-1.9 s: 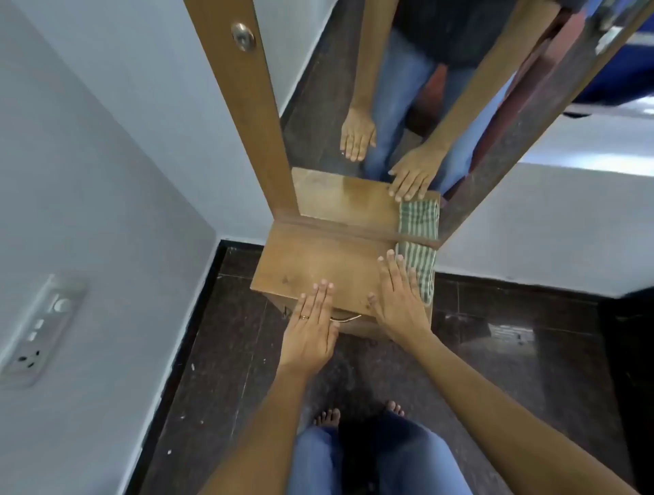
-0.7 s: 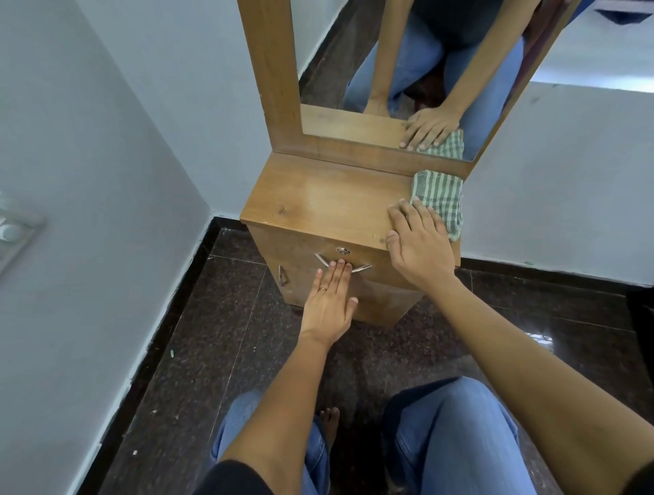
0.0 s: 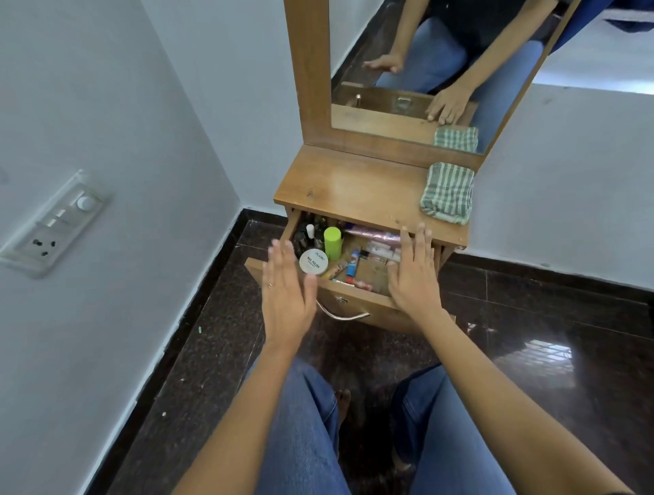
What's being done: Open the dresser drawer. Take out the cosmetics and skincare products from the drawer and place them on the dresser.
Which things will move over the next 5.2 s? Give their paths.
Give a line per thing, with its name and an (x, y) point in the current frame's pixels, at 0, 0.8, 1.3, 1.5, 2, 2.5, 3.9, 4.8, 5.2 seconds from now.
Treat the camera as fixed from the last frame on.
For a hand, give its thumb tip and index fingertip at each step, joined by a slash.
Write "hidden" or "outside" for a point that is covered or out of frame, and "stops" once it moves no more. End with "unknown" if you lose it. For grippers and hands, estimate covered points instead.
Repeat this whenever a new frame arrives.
pink Vaseline tube: (373, 235) (373, 235) (358, 263) (359, 264) (351, 136) (323, 117) (310, 110) stops
lime green cylindrical bottle: (333, 243) (333, 243) (333, 243) (333, 243) (333, 243) (333, 243) (315, 280) (342, 151) (338, 146)
left hand: (309, 271)/(284, 242) (278, 264)/(258, 247) (281, 266)/(264, 252) (280, 266)/(265, 253) (280, 265)/(266, 255) (279, 264)/(270, 258) (278, 265)/(272, 262) (276, 264)/(269, 258) (277, 264)/(269, 257)
right hand: (396, 261)/(407, 229) (375, 321)/(386, 289) (379, 285)/(374, 253) (387, 281)/(380, 254) (338, 173)/(348, 151) (325, 144)/(330, 128) (303, 283)/(307, 260) (340, 152)/(346, 136) (335, 160)/(350, 135)

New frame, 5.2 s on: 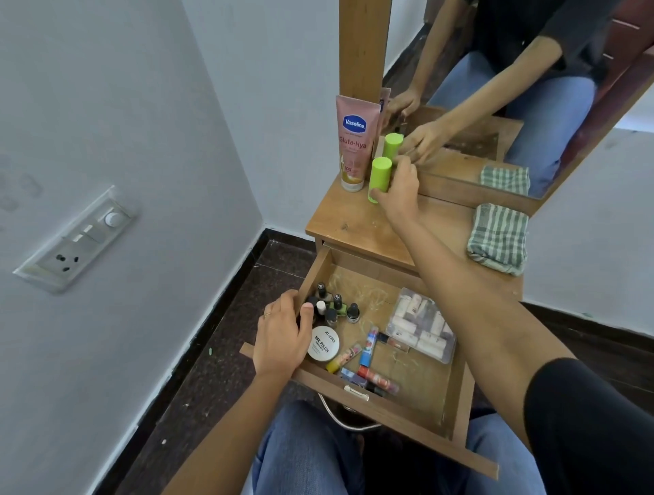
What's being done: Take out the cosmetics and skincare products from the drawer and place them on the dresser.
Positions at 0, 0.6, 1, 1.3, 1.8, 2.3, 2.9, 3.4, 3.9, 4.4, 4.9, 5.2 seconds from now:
pale blue nail polish with black cap: (353, 312) (353, 312) (353, 312) (355, 308) (405, 207) (394, 185) stops
green nail polish with black cap: (339, 305) (339, 305) (339, 305) (339, 305) (339, 305) (339, 305) (339, 305) (345, 298) (412, 201) (409, 186) stops
right hand: (374, 193)/(392, 168) (383, 196)/(394, 181) (366, 323)/(354, 301) (357, 317)/(353, 304) (398, 214)/(403, 208) (396, 196)/(399, 184) (358, 306)/(343, 289) (351, 306)/(348, 295) (414, 212)/(417, 199) (412, 200)/(417, 193) (343, 308)/(334, 300) (325, 327)/(329, 309)

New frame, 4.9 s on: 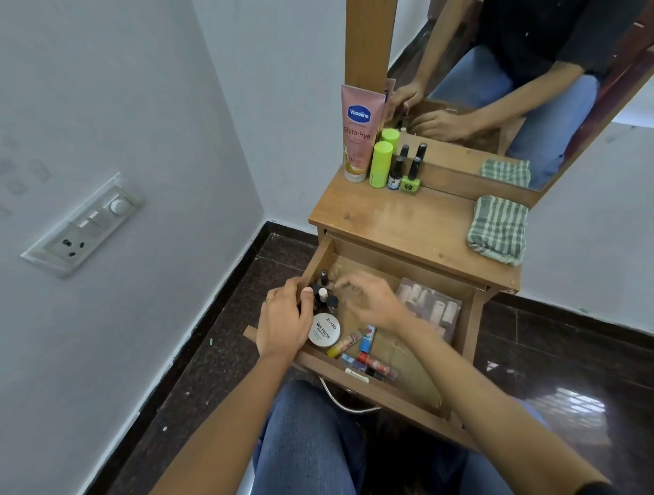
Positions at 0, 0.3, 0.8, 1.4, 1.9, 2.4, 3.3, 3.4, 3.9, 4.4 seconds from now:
glitter nail polish with wide dark cap: (332, 303) (335, 303) (402, 228) (431, 186) stops
beige nail polish with black cap: (324, 281) (324, 281) (324, 281) (324, 281) (324, 281) (325, 279) (435, 206) (439, 204) (438, 198) (385, 186)
right hand: (345, 295)/(335, 288) (327, 314)/(330, 297) (385, 235)/(391, 228) (425, 195)/(431, 185) (423, 205)/(425, 195) (333, 289)/(322, 276) (437, 212)/(437, 209) (444, 210)/(442, 207) (434, 209)/(439, 200) (390, 199)/(390, 184)

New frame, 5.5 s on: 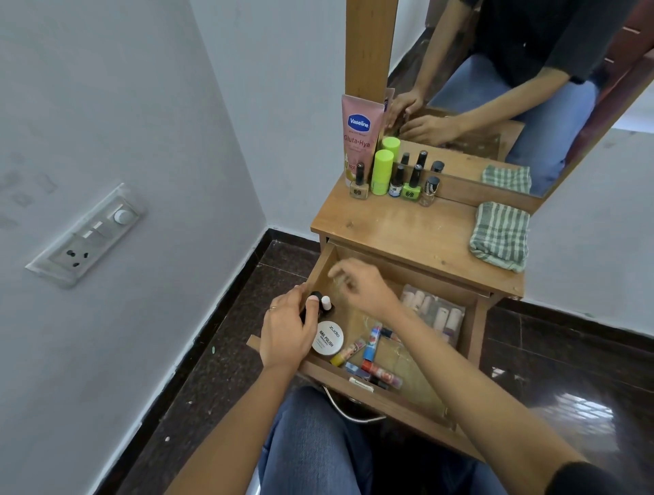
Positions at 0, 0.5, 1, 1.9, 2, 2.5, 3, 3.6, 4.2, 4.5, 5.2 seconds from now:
dark nail polish with white cap: (326, 305) (331, 304) (379, 207) (376, 186) stops
grey glitter nail polish with dark cap: (315, 299) (315, 299) (315, 299) (315, 299) (315, 299) (314, 305) (324, 299) (389, 195) (387, 191) stops
right hand: (343, 282)/(331, 276) (329, 311)/(331, 305) (371, 213)/(379, 214) (376, 199)/(384, 190) (374, 202)/(377, 191) (332, 310)/(315, 295) (326, 304)/(325, 291) (388, 200)/(391, 188) (388, 204)/(395, 192) (393, 206)/(399, 192) (318, 322)/(314, 308)

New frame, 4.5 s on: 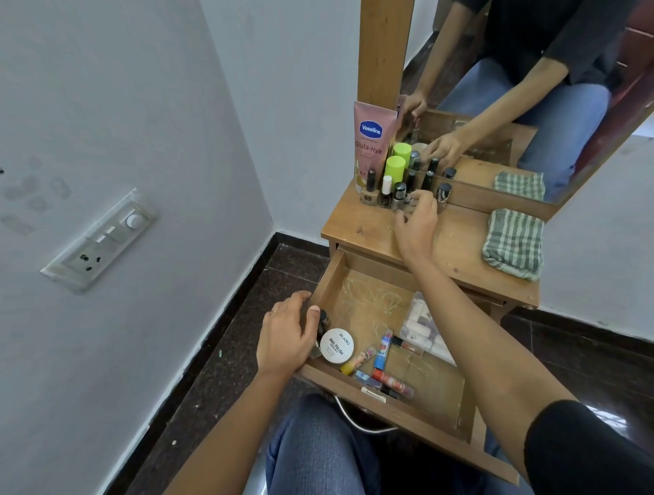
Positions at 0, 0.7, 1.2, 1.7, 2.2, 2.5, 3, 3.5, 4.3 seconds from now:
pinkish glitter nail polish with dark cap: (323, 318) (324, 320) (381, 243) (410, 201) stops
dark red nail polish with black cap: hidden hidden (320, 334) (320, 334) (320, 334) (320, 334) (319, 334) (383, 238) (424, 203)
right hand: (404, 212)/(411, 198) (327, 329)/(324, 315) (369, 248)/(371, 238) (409, 211)/(412, 203) (411, 211)/(416, 202) (395, 233)/(393, 228) (321, 335)/(319, 325) (377, 239)/(378, 236) (424, 214)/(428, 207)

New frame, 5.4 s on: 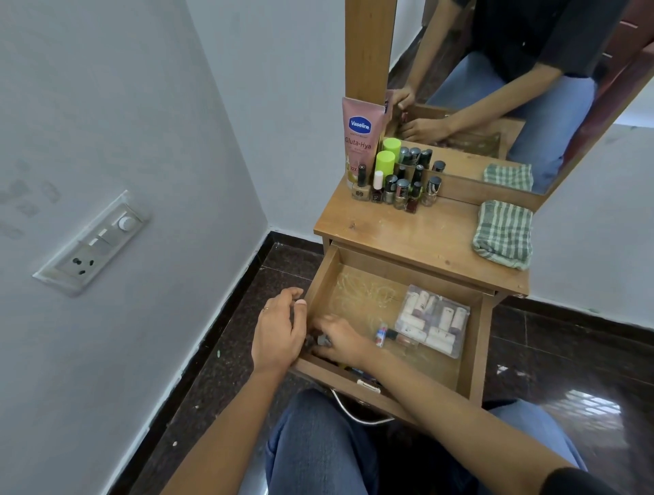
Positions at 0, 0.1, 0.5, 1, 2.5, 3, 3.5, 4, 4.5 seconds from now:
clear perfume bottle with pink cap: (310, 341) (310, 340) (311, 329) (346, 251) (352, 185) stops
round white jar: (333, 338) (333, 338) (333, 338) (333, 338) (333, 338) (336, 337) (344, 232) (341, 216) (344, 216)
right hand: (312, 346)/(308, 329) (310, 347)/(309, 330) (312, 341)/(313, 324) (341, 259)/(345, 255) (335, 254)/(338, 247) (336, 352)/(333, 319) (338, 248)/(346, 217) (350, 226)/(340, 212) (371, 315)/(366, 310)

